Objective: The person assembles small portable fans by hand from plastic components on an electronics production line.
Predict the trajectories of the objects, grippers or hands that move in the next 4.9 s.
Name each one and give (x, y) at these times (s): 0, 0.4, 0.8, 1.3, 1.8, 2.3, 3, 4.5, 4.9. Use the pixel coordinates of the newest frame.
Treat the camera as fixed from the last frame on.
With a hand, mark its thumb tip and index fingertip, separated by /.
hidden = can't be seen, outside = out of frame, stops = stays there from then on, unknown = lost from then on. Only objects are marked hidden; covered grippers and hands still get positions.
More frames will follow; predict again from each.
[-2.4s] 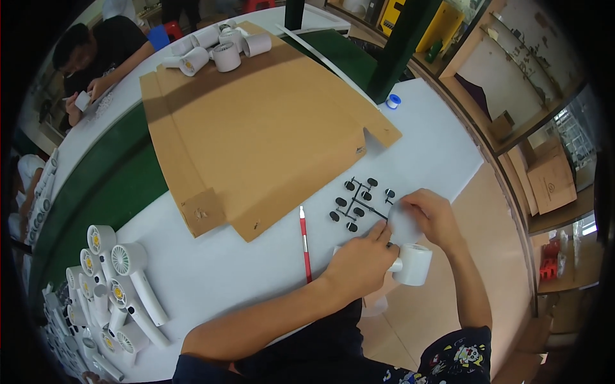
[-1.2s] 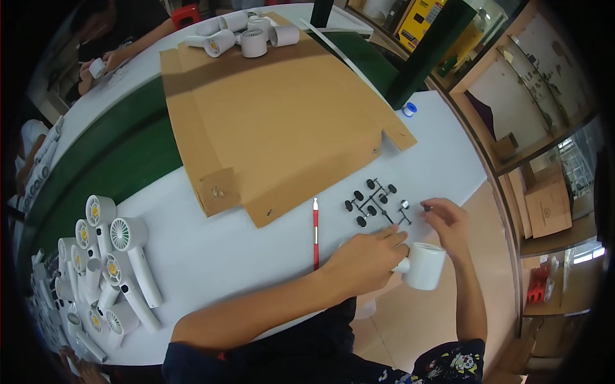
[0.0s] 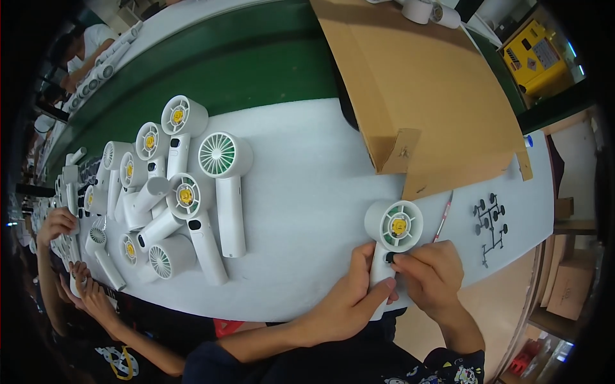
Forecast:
white handheld fan: (389, 245) (389, 247) (385, 246) (389, 249) (401, 247) (406, 248) (404, 242) (86, 258) (87, 240)
red pen-shaped pry tool: (443, 219) (443, 219) (443, 219) (447, 234) (458, 306) (444, 314) (441, 319) (433, 235) (433, 235)
left hand: (389, 283)/(388, 248) (392, 283)/(389, 248) (389, 282)/(384, 250) (390, 284)/(389, 251) (395, 281)/(392, 251) (397, 283)/(392, 251) (396, 280)/(389, 249) (124, 228)/(125, 203) (97, 240)/(93, 244)
right hand: (396, 268)/(400, 261) (397, 270)/(400, 260) (403, 260)/(426, 253) (440, 244)/(445, 251) (433, 293)/(445, 298) (414, 286)/(425, 292) (408, 291)/(418, 296) (431, 264)/(441, 238) (417, 275)/(425, 250)

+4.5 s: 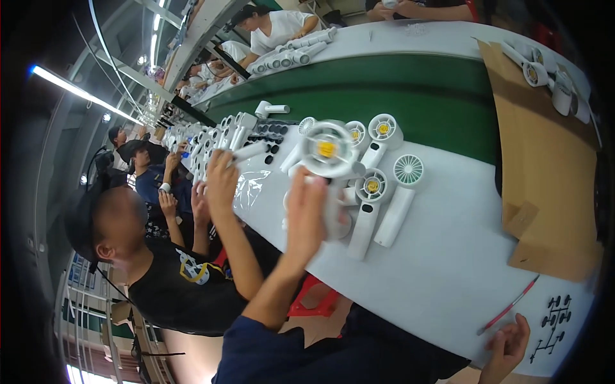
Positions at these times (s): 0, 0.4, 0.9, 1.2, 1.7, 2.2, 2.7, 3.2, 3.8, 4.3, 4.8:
white handheld fan: (325, 173) (251, 173) hidden hidden hidden hidden hidden (267, 185) stops
white handheld fan: (530, 69) (530, 69) (530, 69) (530, 69) (532, 78) (578, 129) (502, 304) (481, 285) stops
small black oval button: hidden hidden hidden (560, 335) (550, 342) (553, 339) (553, 338) (528, 327) (484, 306) (481, 292) (483, 292)
left hand: (323, 179)/(326, 164) (254, 179)/(245, 180) (398, 76)/(392, 44) (480, 56)/(494, 43) (514, 73)/(524, 60) (551, 127)/(553, 99) (488, 317)/(497, 297) (468, 303)/(474, 284) (467, 306)/(478, 280) (471, 310)/(480, 285) (472, 310)/(479, 286)
right hand: (499, 333)/(517, 315) (485, 335)/(502, 317) (498, 342)/(509, 336) unknown

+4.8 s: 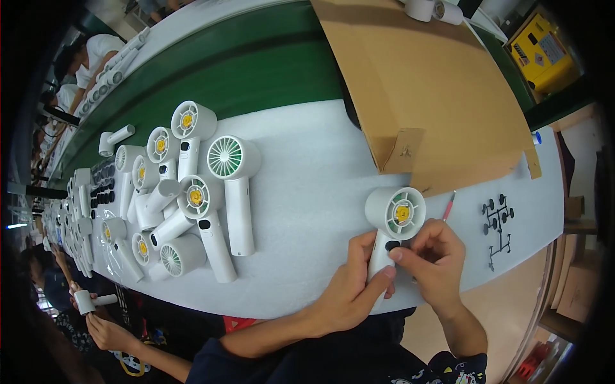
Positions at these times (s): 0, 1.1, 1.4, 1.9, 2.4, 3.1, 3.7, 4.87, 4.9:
white handheld fan: (390, 235) (395, 240) (397, 241) (395, 239) (404, 242) (387, 247) (400, 232) hidden hidden
red pen-shaped pry tool: (447, 211) (459, 293) (456, 295) (431, 312) (444, 316) (460, 250) (439, 234) stops
small black oval button: (393, 247) (394, 252) (397, 253) (395, 252) (403, 260) (379, 259) hidden hidden hidden
left hand: (390, 270)/(385, 239) (388, 275)/(388, 241) (392, 276)/(389, 244) (389, 273)/(382, 240) (395, 274)/(388, 237) (381, 256)/(387, 250) (387, 249)/(392, 249) (103, 183)/(80, 162) (121, 153)/(100, 126)
right hand: (394, 252)/(413, 250) (431, 282)/(447, 279) (417, 275)/(432, 279) (395, 271)/(410, 277) (406, 281)/(421, 286) (430, 260)/(454, 228) (439, 252)/(467, 218) (418, 265)/(429, 245) (420, 265)/(431, 247)

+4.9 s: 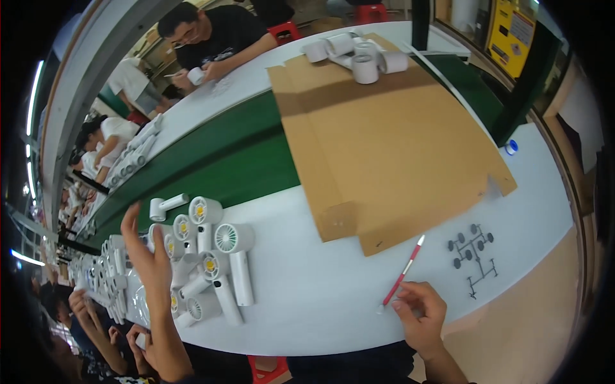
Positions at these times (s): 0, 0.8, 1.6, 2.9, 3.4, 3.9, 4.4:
white handheld fan: (362, 67) (369, 70) (443, 255) (343, 284) (355, 283) (353, 276) (361, 279)
small black oval button: hidden hidden hidden (488, 246) (462, 265) (429, 285) (357, 288)
left hand: (157, 229)/(140, 209) (352, 73)/(355, 55) (444, 280)/(444, 248) (349, 297)/(356, 285) (357, 298)/(363, 278) (350, 297)/(359, 283) (359, 301)/(364, 285)
right hand: (396, 303)/(403, 287) (495, 252)/(499, 240) (489, 251)/(490, 245) (494, 248)/(497, 242) (479, 264)/(476, 252) (435, 289)/(433, 283) (367, 295)/(360, 289)

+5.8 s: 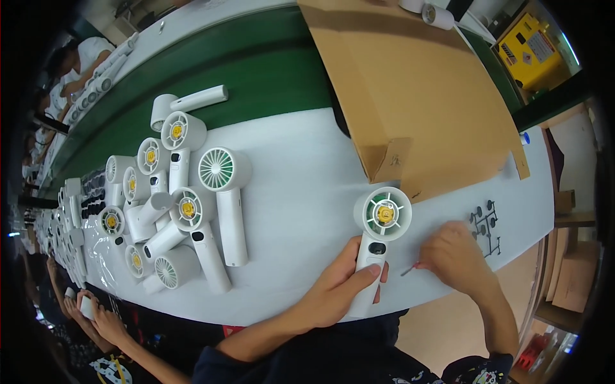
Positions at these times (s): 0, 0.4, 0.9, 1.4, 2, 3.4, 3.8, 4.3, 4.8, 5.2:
white handheld fan: (378, 236) (389, 234) (382, 236) (382, 236) (383, 227) (381, 239) (384, 246) (388, 254) (386, 249) (345, 235)
red pen-shaped pry tool: (428, 255) (456, 292) (451, 274) (431, 295) (434, 296) (441, 219) (438, 227) stops
small black oval button: (377, 248) (389, 245) (383, 248) (388, 247) (386, 237) (379, 251) (381, 258) (383, 270) (381, 261) (213, 269)
left hand: (378, 267)/(384, 250) (384, 266)/(391, 244) (381, 266)/(385, 247) (384, 269)/(378, 239) (383, 262)/(375, 234) (375, 248)/(383, 248) (375, 259)/(381, 251) (372, 277)/(372, 257) (376, 261)/(384, 252) (332, 271)/(329, 246)
right hand: (422, 264)/(424, 258) (446, 259)/(441, 249) (396, 268)/(414, 259) (385, 261)/(395, 261) (389, 268)/(404, 269) (418, 253)/(433, 223) (393, 266)/(398, 246) (377, 274)/(374, 257) (389, 275)/(382, 249) (439, 253)/(439, 244)

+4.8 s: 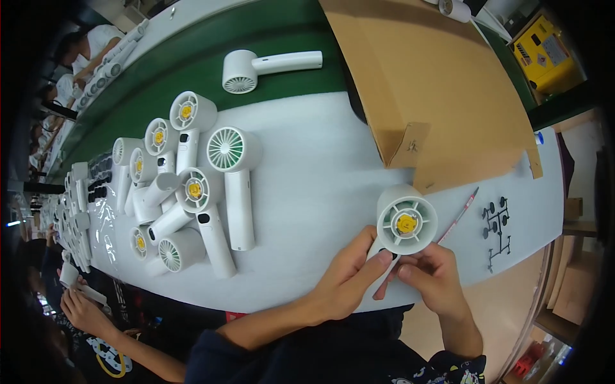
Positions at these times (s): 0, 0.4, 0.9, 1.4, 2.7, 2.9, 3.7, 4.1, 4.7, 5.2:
white handheld fan: (396, 242) (356, 223) (114, 233) (112, 244) stops
white handheld fan: (259, 67) (259, 67) (259, 67) (283, 68) (110, 171) (111, 169) hidden hidden hidden hidden
white handheld fan: hidden hidden hidden hidden outside outside outside (489, 18) (498, 208) (497, 210)
black plastic sprue of buttons: (497, 231) (497, 231) (497, 231) (497, 231) (497, 231) (497, 231) (497, 231) (491, 227) (492, 247) (498, 250)
small black oval button: (390, 254) (218, 255) (117, 238) (118, 235) hidden hidden hidden hidden hidden hidden
left hand: (386, 254)/(394, 245) (339, 262)/(338, 235) (121, 233)/(108, 236) (277, 77)/(283, 62) (120, 178)/(105, 168) (125, 171)/(118, 156) outside (436, 32)/(420, 17) (508, 227)/(500, 218) (505, 229)/(495, 220)
right hand: (398, 269)/(392, 242) (449, 250)/(449, 241) (442, 249)/(441, 245) (440, 247)/(441, 239) (437, 246)/(436, 239) (443, 252)/(443, 248) (502, 274)/(506, 271) (498, 232)/(502, 223) (505, 221)/(505, 219) (518, 236)/(513, 231)

